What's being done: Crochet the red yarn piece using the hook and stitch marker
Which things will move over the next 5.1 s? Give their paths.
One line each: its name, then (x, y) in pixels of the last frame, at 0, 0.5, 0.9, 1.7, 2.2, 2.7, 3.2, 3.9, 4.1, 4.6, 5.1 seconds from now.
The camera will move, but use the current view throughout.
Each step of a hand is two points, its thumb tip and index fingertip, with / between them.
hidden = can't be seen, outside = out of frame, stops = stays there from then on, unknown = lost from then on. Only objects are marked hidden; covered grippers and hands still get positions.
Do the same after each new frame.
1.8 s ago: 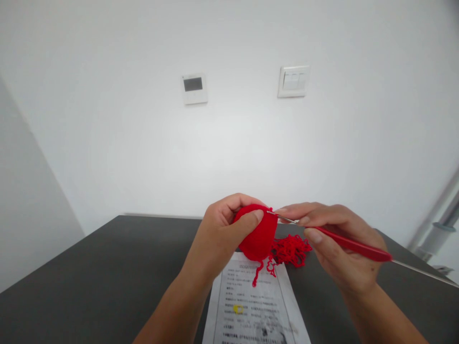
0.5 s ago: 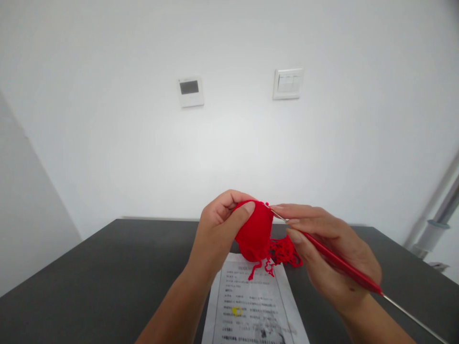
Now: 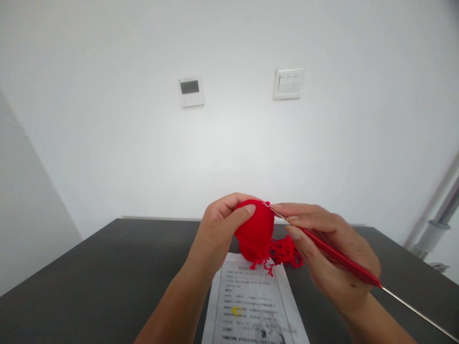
red-handled crochet hook: (339, 256) (341, 256) (340, 258) (334, 259) (335, 261) (332, 261) (332, 263) (331, 263) (331, 262) (330, 261) (336, 264)
left hand: (260, 204)/(262, 207) (261, 204)/(266, 205) (260, 204)/(265, 202) (258, 208)/(269, 205) (266, 215)/(264, 205) (262, 199)/(259, 211) (256, 193)/(257, 212) (254, 192)/(259, 212) (254, 193)/(259, 212) (260, 200)/(260, 206) (260, 200)/(261, 205)

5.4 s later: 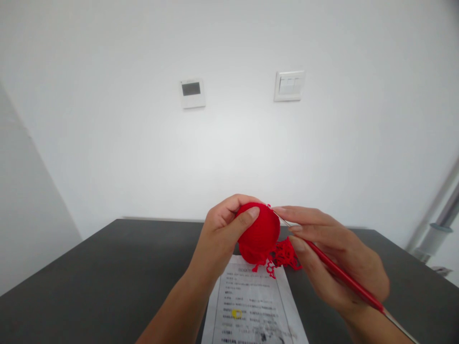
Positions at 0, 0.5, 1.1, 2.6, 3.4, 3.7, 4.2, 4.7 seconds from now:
red-handled crochet hook: (340, 273) (337, 268) (337, 268) (344, 272) (340, 273) (349, 277) (368, 251) (342, 277)
round red crochet piece: (258, 227) (262, 234) (262, 234) (259, 231) (258, 223) (259, 224) (264, 219) (263, 240)
left hand: (261, 206)/(262, 212) (264, 208)/(263, 212) (264, 210)/(266, 215) (260, 208)/(266, 209) (256, 210)/(268, 211) (254, 216)/(268, 216) (255, 228)/(279, 230) (263, 229)/(279, 230)
right hand: (288, 235)/(287, 237) (289, 232)/(285, 232) (288, 233)/(283, 234) (289, 237)/(286, 241) (288, 236)/(287, 239) (289, 239)/(291, 243) (314, 234)/(312, 237) (283, 242)/(286, 244)

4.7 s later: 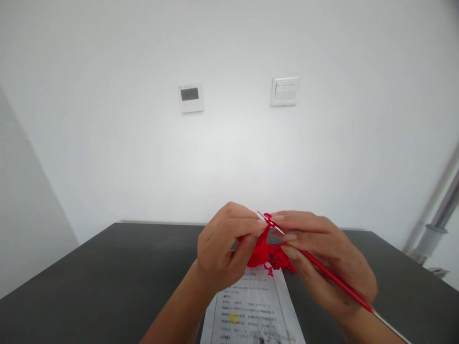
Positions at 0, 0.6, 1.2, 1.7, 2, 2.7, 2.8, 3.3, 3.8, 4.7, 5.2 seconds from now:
red-handled crochet hook: (332, 276) (319, 224) (304, 224) (304, 219) (306, 220) (335, 290) (328, 290) (320, 279) (310, 277) (329, 239) (330, 249)
round red crochet piece: (258, 242) (268, 228) (279, 261) (287, 280) (279, 273) (256, 248) (256, 245) (259, 247) (259, 242) (245, 230) (242, 227)
left hand: (258, 231)/(273, 232) (270, 227)/(261, 223) (252, 212)/(256, 222) (251, 199)/(265, 207) (220, 187)/(237, 189) (267, 229)/(276, 213) (271, 231)/(274, 209) (270, 229)/(267, 207) (271, 221)/(266, 201) (255, 216)/(255, 201) (255, 215)/(252, 199)
right hand: (278, 244)/(280, 245) (288, 215)/(287, 218) (284, 223)/(283, 230) (283, 225)/(284, 236) (276, 225)/(278, 234) (277, 250)/(271, 241) (276, 251)/(269, 241) (277, 248)/(267, 241) (273, 239)/(266, 234) (283, 223)/(275, 223) (281, 228)/(278, 228)

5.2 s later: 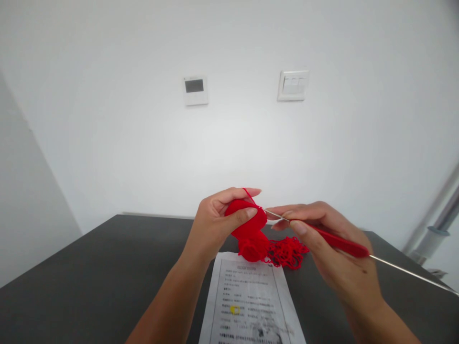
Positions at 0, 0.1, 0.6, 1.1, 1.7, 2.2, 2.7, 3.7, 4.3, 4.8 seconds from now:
red-handled crochet hook: (339, 243) (337, 242) (330, 246) (317, 269) (340, 253) (346, 235) (348, 237) (350, 242) (307, 216) (305, 218)
round red crochet piece: (246, 220) (246, 220) (245, 222) (243, 219) (249, 231) (258, 236) (258, 235) (249, 239) (253, 236) (246, 233)
left hand: (260, 208)/(257, 192) (259, 209)/(258, 192) (257, 204)/(258, 190) (257, 208)/(258, 190) (258, 209)/(261, 197) (263, 218)/(264, 199) (261, 218)/(264, 197) (261, 223)/(262, 209) (263, 217)/(267, 199) (264, 219)/(265, 196)
right hand: (287, 221)/(285, 221) (287, 219)/(284, 221) (281, 224)/(275, 224) (275, 236)/(265, 238) (287, 228)/(283, 227) (297, 217)/(293, 220) (295, 219)/(292, 219) (300, 232)/(293, 230) (289, 207)/(283, 211) (288, 208)/(282, 212)

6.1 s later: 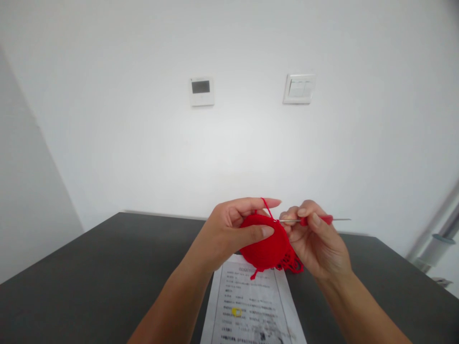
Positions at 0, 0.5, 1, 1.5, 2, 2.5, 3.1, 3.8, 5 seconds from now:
red-handled crochet hook: (316, 220) (292, 218) (294, 219) (294, 221) (307, 223) (340, 229) (352, 230) (343, 231) (353, 237)
round red crochet piece: (263, 242) (265, 241) (263, 241) (268, 250) (270, 251) (273, 252) (275, 254) (264, 246) (253, 253)
left hand: (280, 230)/(280, 203) (280, 230)/(279, 200) (277, 224)/(278, 206) (278, 230)/(282, 209) (279, 227)/(281, 209) (283, 230)/(286, 213) (287, 236)/(290, 215) (292, 238)/(286, 206) (280, 258)/(290, 229)
right hand: (309, 214)/(303, 218) (293, 209)/(290, 213) (294, 211)/(292, 214) (294, 213)/(291, 215) (306, 216)/(304, 221) (330, 233)/(322, 233) (337, 237)/(328, 233) (326, 234)/(317, 231) (329, 244)/(318, 241)

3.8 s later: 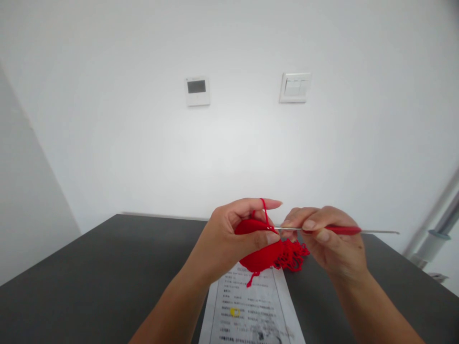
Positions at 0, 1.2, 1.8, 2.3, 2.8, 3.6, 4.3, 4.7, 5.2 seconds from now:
red-handled crochet hook: (336, 229) (345, 235) (312, 226) (315, 238) (343, 260) (359, 243) (329, 227) (335, 229) (337, 235)
round red crochet piece: (258, 246) (247, 254) (239, 240) (233, 242) (231, 247) (245, 256) (246, 246) stops
left hand: (285, 237)/(280, 205) (274, 258)/(285, 228) (264, 237)/(268, 210) (259, 240)/(267, 211) (251, 238)/(274, 217) (268, 261)/(283, 236) (272, 259)/(275, 232) (271, 247)/(274, 221) (271, 248)/(274, 220)
right hand: (319, 233)/(310, 229) (322, 243)/(310, 240) (297, 224)/(293, 221) (295, 237)/(288, 231) (311, 258)/(296, 252) (328, 248)/(317, 245) (305, 224)/(301, 233) (312, 230)/(304, 228) (313, 237)/(308, 234)

